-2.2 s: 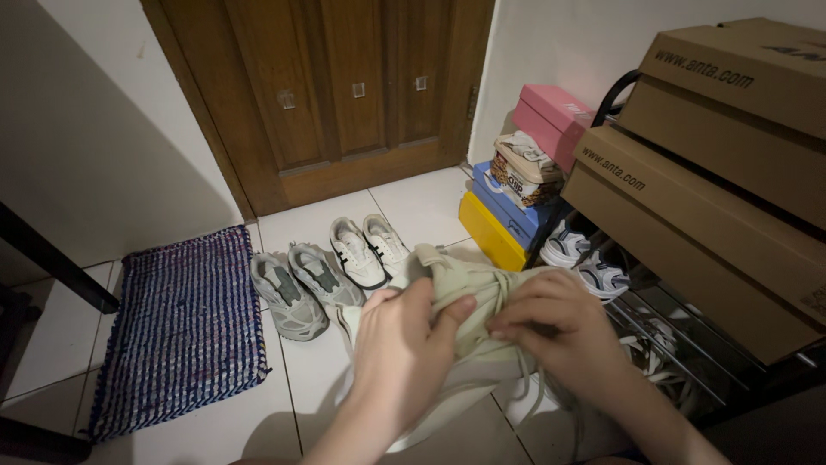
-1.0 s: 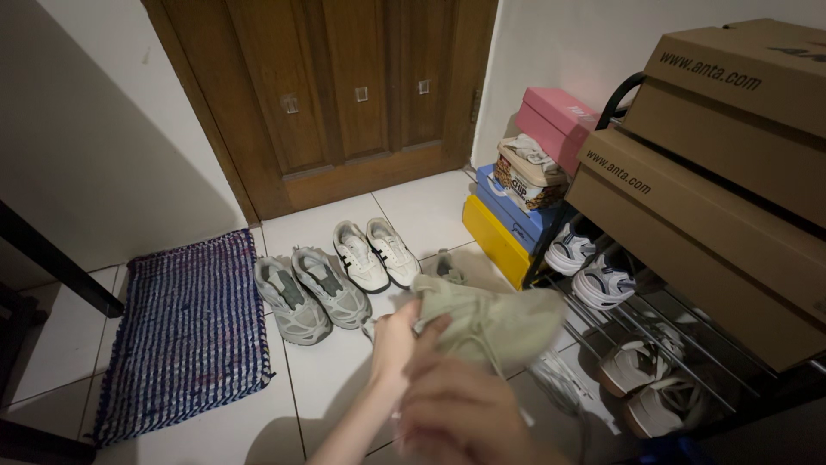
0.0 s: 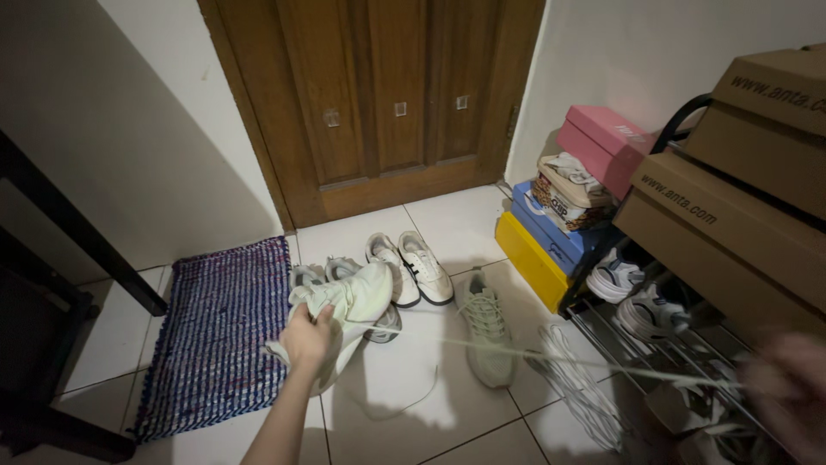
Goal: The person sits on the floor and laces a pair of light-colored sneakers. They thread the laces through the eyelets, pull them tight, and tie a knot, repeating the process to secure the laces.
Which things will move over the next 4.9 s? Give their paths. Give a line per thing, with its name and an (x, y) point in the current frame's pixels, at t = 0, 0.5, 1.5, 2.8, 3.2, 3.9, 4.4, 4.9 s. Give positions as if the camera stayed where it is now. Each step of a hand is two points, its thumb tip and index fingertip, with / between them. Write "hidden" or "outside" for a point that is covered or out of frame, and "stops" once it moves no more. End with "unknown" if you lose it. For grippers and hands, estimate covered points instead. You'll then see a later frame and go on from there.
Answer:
pale green sneaker: (345, 314) (453, 378) (464, 456) (422, 436) (422, 436) (432, 406) (446, 393) (446, 393)
pale green shoelace: (452, 342) (467, 379) (487, 448) (443, 437) (448, 423) (428, 405) (447, 397) (449, 394)
left hand: (331, 307)/(314, 313) (435, 371)/(444, 361) (440, 430)/(442, 406) outside/(488, 420) (413, 428)/(405, 426) (443, 423)/(429, 400) (423, 391)/(414, 402) (325, 401)/(317, 406)
right hand: (723, 370)/(701, 368) (533, 412)/(527, 363) (508, 419)/(502, 427) (448, 464)/outside (535, 440)/(535, 463) (449, 411)/(450, 397) (489, 407)/(480, 407) (554, 419)/(562, 409)

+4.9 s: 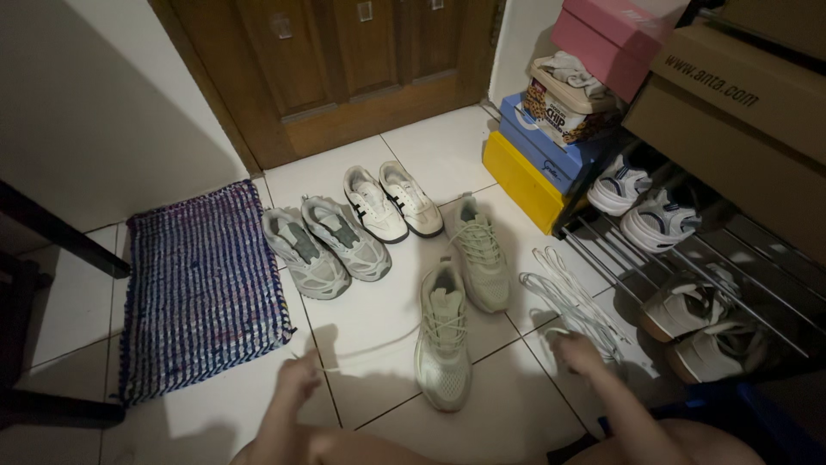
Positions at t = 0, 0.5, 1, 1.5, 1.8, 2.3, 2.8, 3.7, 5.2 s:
pale green shoelace: (445, 329) (445, 329) (449, 332) (446, 333) (424, 335) (408, 379) (419, 443) (448, 325) (447, 331)
left hand: (316, 352)/(310, 357) (436, 339)/(425, 325) (427, 338)/(426, 338) (407, 334)/(402, 333) (435, 335)/(434, 329) (372, 379)/(371, 377) (390, 447)/(386, 434) (433, 323)/(436, 306) (438, 335)/(438, 322)
right hand: (552, 341)/(559, 330) (462, 342)/(466, 333) (483, 342)/(484, 338) (494, 347)/(493, 342) (433, 358)/(437, 316) (436, 392)/(436, 386) (428, 464)/(406, 447) (487, 320)/(482, 317) (456, 333)/(461, 326)

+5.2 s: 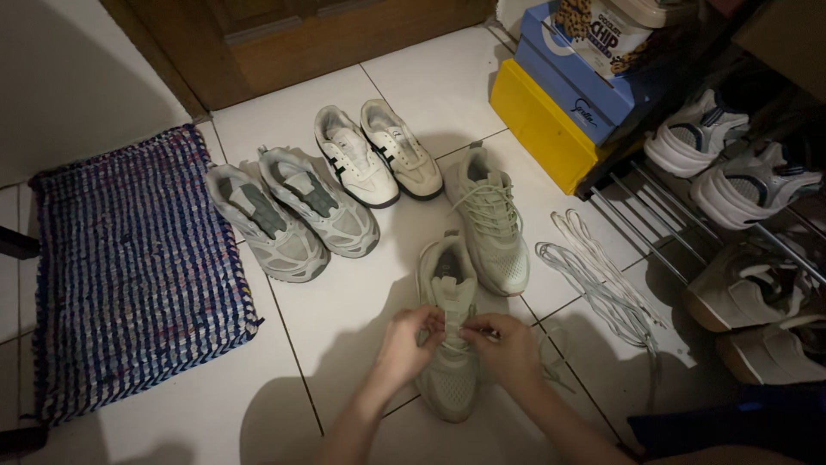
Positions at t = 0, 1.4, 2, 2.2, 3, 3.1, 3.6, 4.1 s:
pale green shoelace: (452, 331) (411, 321) (447, 340) (450, 333) (455, 336) (452, 337) (445, 330) (452, 332)
left hand: (439, 335)/(440, 319) (59, 317)/(51, 322) (434, 336)/(428, 321) (422, 331)/(423, 324) (425, 348)/(424, 356) (421, 348)/(418, 355) (386, 335)/(370, 339) (421, 339)/(412, 322)
right hand: (463, 333)/(469, 324) (463, 343)/(475, 326) (457, 368)/(464, 342) (469, 350)/(474, 339) (484, 346)/(481, 337) (481, 351)/(477, 343) (486, 345)/(485, 337) (489, 340)/(488, 336)

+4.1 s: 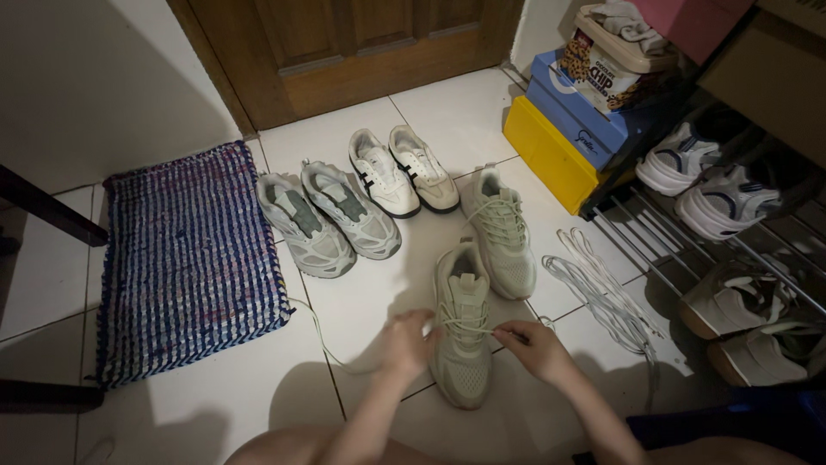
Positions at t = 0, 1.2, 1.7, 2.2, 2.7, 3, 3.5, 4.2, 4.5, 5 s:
left hand: (438, 329)/(430, 315) (432, 319)/(428, 311) (430, 323)/(426, 317) (444, 333)/(446, 326) (449, 335)/(448, 318) (453, 334)/(455, 326) stops
right hand: (498, 334)/(497, 333) (511, 321)/(511, 314) (516, 314)/(509, 310) (491, 332)/(490, 315) (494, 337)/(488, 319) (489, 336)/(487, 326) (480, 338)/(483, 330) (482, 348)/(486, 330) (480, 345)/(480, 330) (487, 341)/(484, 327)

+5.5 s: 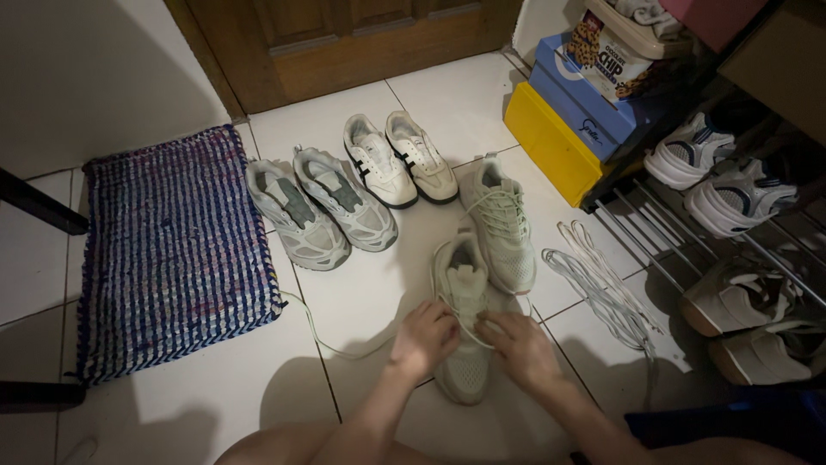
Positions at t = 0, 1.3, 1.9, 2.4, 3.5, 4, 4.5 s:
pale green shoelace: (466, 325) (463, 306) (464, 310) (459, 307) (459, 306) (455, 306) (460, 312)
left hand: (454, 334)/(454, 326) (451, 308)/(447, 300) (453, 317)/(453, 309) (439, 305)/(439, 299) (443, 309)/(441, 297) stops
right hand: (497, 343)/(478, 324) (484, 317)/(481, 305) (491, 327)/(482, 313) (482, 320)/(477, 303) (481, 312)/(481, 299) (473, 323)/(468, 307) (479, 322)/(480, 309)

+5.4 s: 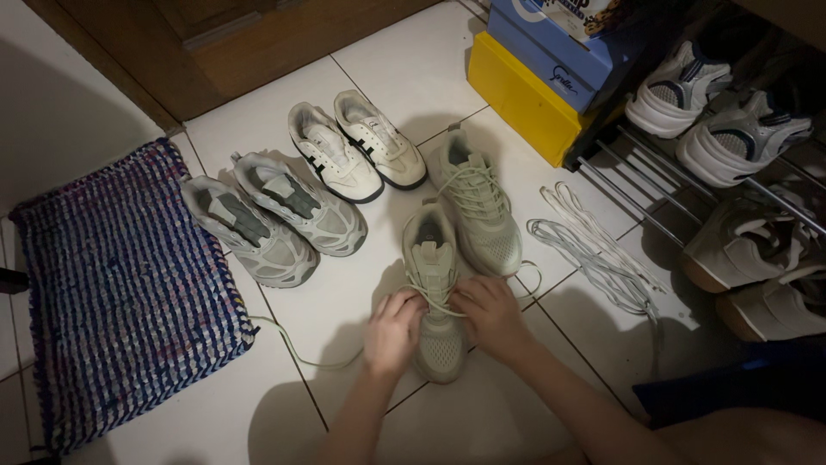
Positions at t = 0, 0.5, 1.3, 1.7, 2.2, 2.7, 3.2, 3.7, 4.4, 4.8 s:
left hand: (421, 311)/(424, 304) (418, 314)/(425, 302) (432, 318)/(430, 312) (432, 319)/(434, 309) (435, 319)/(437, 313) (422, 307)/(415, 299) (428, 315)/(425, 306) (431, 326)/(421, 301) (429, 318)/(399, 282) (432, 318)/(409, 291)
right hand: (462, 311)/(453, 297) (464, 307)/(451, 295) (456, 319)/(452, 304) (459, 317)/(454, 298) (466, 315)/(462, 302) (505, 282)/(502, 272) (480, 306)/(471, 293) (470, 316)/(463, 302) (474, 312)/(466, 302) (467, 315)/(463, 301)

